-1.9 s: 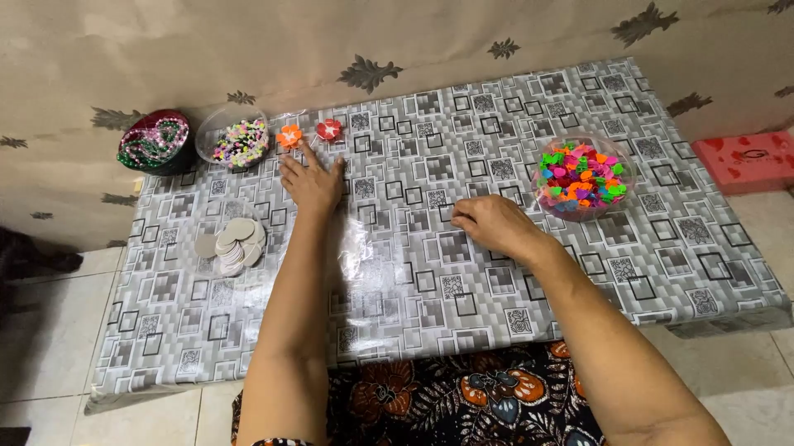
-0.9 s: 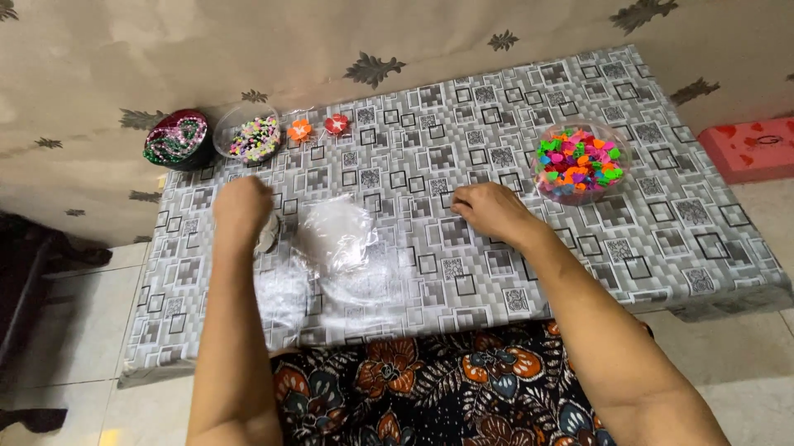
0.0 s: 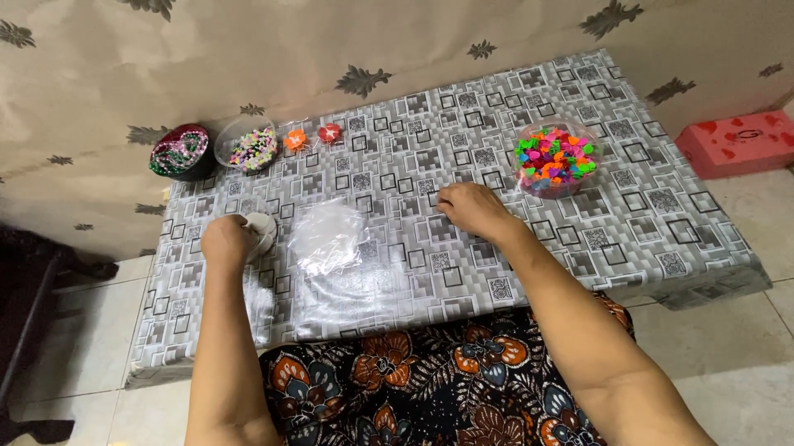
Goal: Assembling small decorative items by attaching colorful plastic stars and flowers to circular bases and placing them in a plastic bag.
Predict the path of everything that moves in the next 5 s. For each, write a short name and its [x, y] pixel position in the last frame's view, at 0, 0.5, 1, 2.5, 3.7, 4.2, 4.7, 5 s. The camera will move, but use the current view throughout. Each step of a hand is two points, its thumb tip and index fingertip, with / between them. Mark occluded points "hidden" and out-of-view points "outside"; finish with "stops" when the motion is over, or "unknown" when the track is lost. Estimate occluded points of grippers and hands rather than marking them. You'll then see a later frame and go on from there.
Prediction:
white round card base: hidden [240, 229] hidden [403, 215] [395, 204] [402, 214] [405, 219] [408, 221]
small pink plastic flower clip: hidden hidden hidden hidden [488, 144] [409, 198] [407, 208] [410, 212]
left hand: [249, 229]/[246, 225] [230, 229]/[236, 222] [206, 217]/[211, 207] [400, 210]/[404, 213] [390, 203]/[396, 202] [404, 217]/[403, 212] [406, 222]/[405, 218] [408, 225]/[408, 221]
right hand: [440, 207]/[444, 207] [441, 208]/[443, 208] [439, 210]/[443, 210] [415, 200]/[414, 198] [480, 147]/[488, 137] [409, 200]/[408, 182] [408, 207]/[403, 192] [407, 210]/[406, 201]

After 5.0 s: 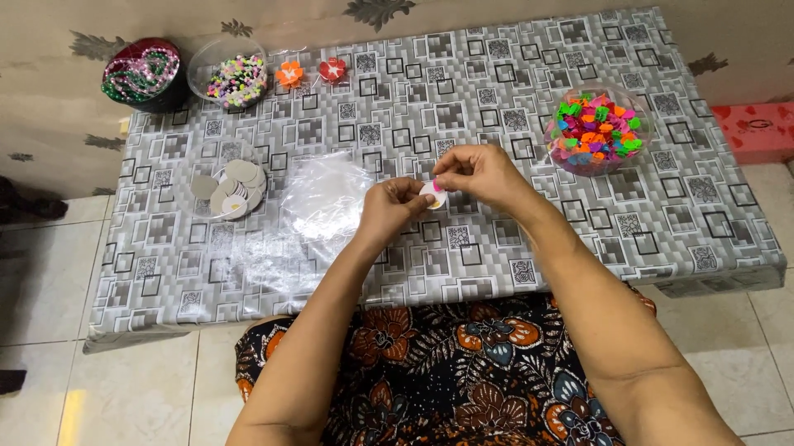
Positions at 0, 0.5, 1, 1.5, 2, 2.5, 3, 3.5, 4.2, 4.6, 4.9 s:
white round card base: [433, 196] [421, 182] [419, 182] [420, 177] [419, 174] [419, 175] [417, 176] [424, 181] [425, 186] stops
small pink plastic flower clip: [438, 186] [423, 170] [421, 170] [418, 164] [416, 163] [416, 163] [424, 166] [425, 169] [426, 173] stops
small pink plastic flower clip: hidden hidden hidden [569, 81] [433, 159] [426, 165] [428, 169] [433, 176] [435, 180] stops
left hand: [433, 200]/[431, 194] [420, 183]/[417, 177] [417, 185]/[413, 179] [418, 181]/[411, 173] [416, 176]/[411, 171] [418, 177]/[413, 171] [419, 178]/[422, 171] [422, 178]/[420, 175] [426, 182]/[422, 179] stops
right hand: [436, 183]/[435, 172] [563, 99]/[563, 97] [597, 101]/[596, 93] [572, 78]/[574, 85] [431, 158]/[437, 146] [426, 165]/[432, 151] [430, 175]/[422, 157] [434, 151]/[428, 158] [430, 166]/[429, 169] stops

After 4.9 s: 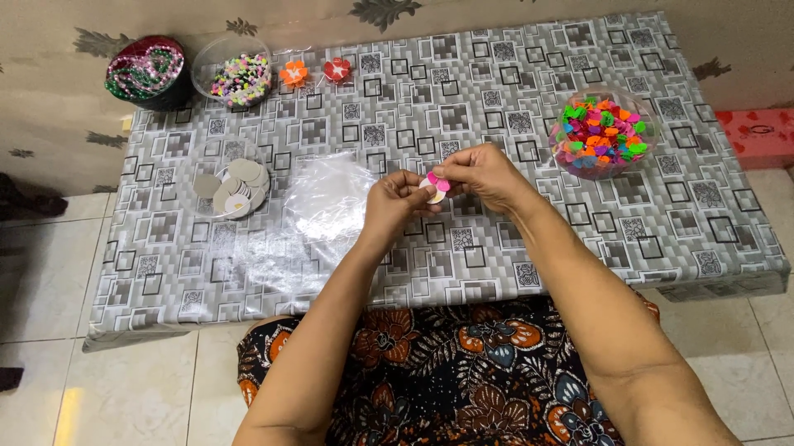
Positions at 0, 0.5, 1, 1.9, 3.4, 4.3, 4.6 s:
white round card base: [434, 190] [425, 176] [426, 176] [424, 181] [422, 178] stops
small pink plastic flower clip: [432, 178] [420, 166] [420, 165] [417, 172] [411, 171] stops
small pink plastic flower clip: [443, 186] [434, 170] [432, 169] [429, 171] [422, 165] stops
small pink plastic flower clip: hidden hidden hidden hidden [454, 156] [433, 167] [430, 167]
left hand: [435, 185]/[429, 184] [427, 176]/[420, 174] [428, 183]/[421, 155] [425, 182]/[414, 167] stops
right hand: [435, 171]/[434, 173] [519, 108]/[521, 112] [608, 110]/[606, 106] [603, 106]/[599, 119] [456, 164]/[454, 144] [434, 174]/[437, 153] [434, 164]/[432, 154]

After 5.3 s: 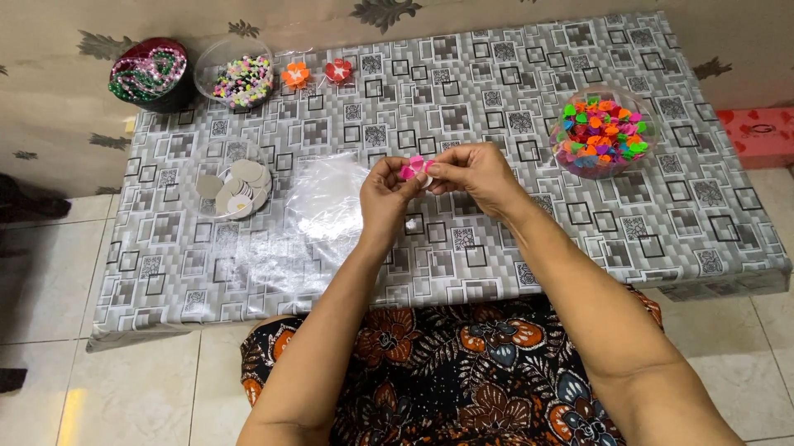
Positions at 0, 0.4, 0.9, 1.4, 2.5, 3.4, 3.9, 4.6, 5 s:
small pink plastic flower clip: hidden hidden hidden hidden hidden hidden [483, 145] [441, 166] [441, 167]
left hand: [426, 173]/[410, 163] [423, 167]/[409, 159] [427, 181]/[421, 158] [425, 176]/[420, 155] [426, 180]/[424, 162] [424, 179]/[421, 161] [430, 174]/[422, 148] [436, 178]/[430, 154] [436, 179]/[430, 155]
right hand: [430, 167]/[428, 164] [428, 169]/[427, 170] [439, 180]/[439, 180] [557, 104]/[557, 98] [638, 122]/[639, 123] [643, 110]/[643, 110] [486, 142]/[480, 131] [442, 167]/[441, 145] [442, 165]/[444, 150]

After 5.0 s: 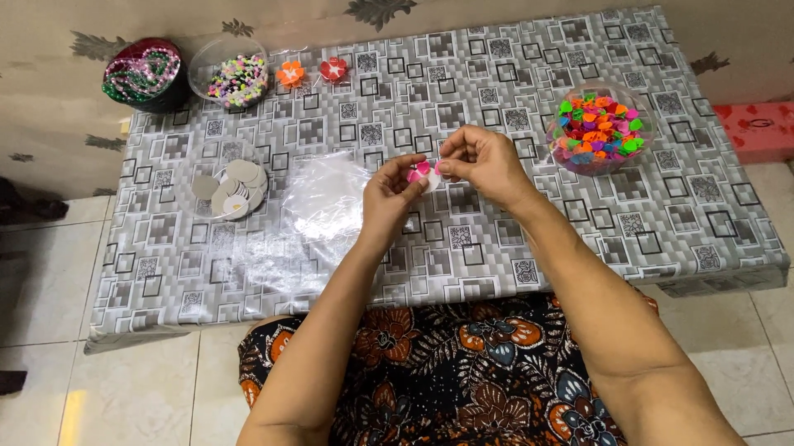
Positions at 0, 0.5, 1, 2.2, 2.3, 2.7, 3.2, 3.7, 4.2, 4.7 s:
white round card base: [426, 177] [425, 178] [426, 178] [417, 172] [418, 172] [420, 174] [431, 172] [438, 189] [439, 191] [426, 171]
small pink plastic flower clip: [413, 176] [414, 177] [414, 180] [405, 174] [406, 175] [407, 175] [422, 163] [439, 177] [439, 181] [416, 161]
small pink plastic flower clip: [414, 171] [416, 171] [419, 169] [410, 161] [411, 162] [414, 163] [435, 161] [447, 184] [448, 190] [428, 156]
small pink plastic flower clip: [422, 167] [424, 167] [431, 166] [422, 160] [424, 160] [426, 163] [444, 174] [446, 197] [446, 201] [437, 165]
small pink plastic flower clip: [438, 168] [434, 173] [439, 178] [430, 172] [431, 171] [432, 174] [437, 185] [433, 200] [433, 204] [433, 180]
left hand: [433, 180]/[427, 156] [435, 182]/[428, 156] [432, 181]/[417, 151] [422, 173]/[411, 152] [424, 173]/[412, 152] [426, 177]/[415, 154] [428, 175]/[423, 170] [437, 178]/[437, 179] [436, 183]/[437, 184] [424, 174]/[413, 169]
right hand: [440, 166]/[441, 151] [435, 169]/[439, 155] [435, 162]/[432, 150] [431, 175]/[429, 169] [431, 174]/[430, 169] [431, 177]/[431, 170] [437, 159]/[437, 148] [438, 171]/[436, 166] [440, 174]/[438, 170] [438, 174]/[437, 153]

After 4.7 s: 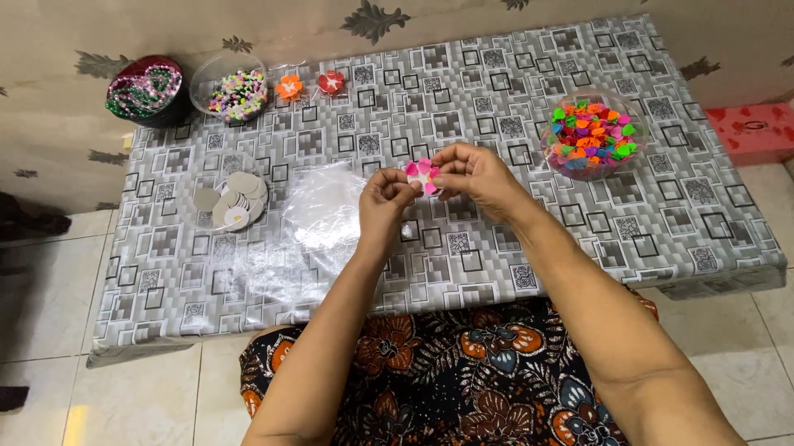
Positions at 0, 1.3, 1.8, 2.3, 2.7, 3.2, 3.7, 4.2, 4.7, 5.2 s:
white round card base: [422, 180] [413, 175] [429, 196] [414, 180] [421, 181] [423, 178] [409, 170] [409, 177] [420, 179] [424, 183]
small pink plastic flower clip: [412, 170] [399, 175] [418, 197] [410, 192] [418, 194] [421, 192] [416, 181] [420, 184] [433, 187] [435, 193]
small pink plastic flower clip: [423, 165] [407, 164] [418, 191] [403, 182] [410, 185] [411, 184] [404, 180] [411, 186] [419, 191] [426, 197]
small pink plastic flower clip: [433, 173] [420, 164] [427, 184] [404, 170] [412, 172] [412, 172] [397, 171] [401, 178] [408, 186] [412, 189]
small pink plastic flower clip: [429, 188] [425, 175] [420, 171] [415, 167] [423, 167] [423, 166] [401, 159] [396, 169] [407, 176] [411, 179]
small pink plastic flower clip: hidden hidden hidden hidden hidden hidden [451, 159] [445, 162] [438, 171] [436, 180]
left hand: [420, 183]/[409, 178] [422, 179]/[409, 157] [434, 202]/[434, 174] [410, 181]/[410, 163] [414, 197]/[415, 165] [417, 195]/[415, 164] [415, 186]/[398, 150] [404, 174]/[398, 168] [426, 183]/[414, 167] [431, 188]/[420, 170]
right hand: [433, 182]/[432, 162] [423, 181]/[421, 176] [436, 192]/[437, 189] [630, 121]/[631, 122] [607, 132]/[613, 130] [641, 107]/[637, 107] [458, 165]/[449, 154] [447, 167]/[440, 155] [441, 165]/[436, 157] [434, 177]/[434, 166]

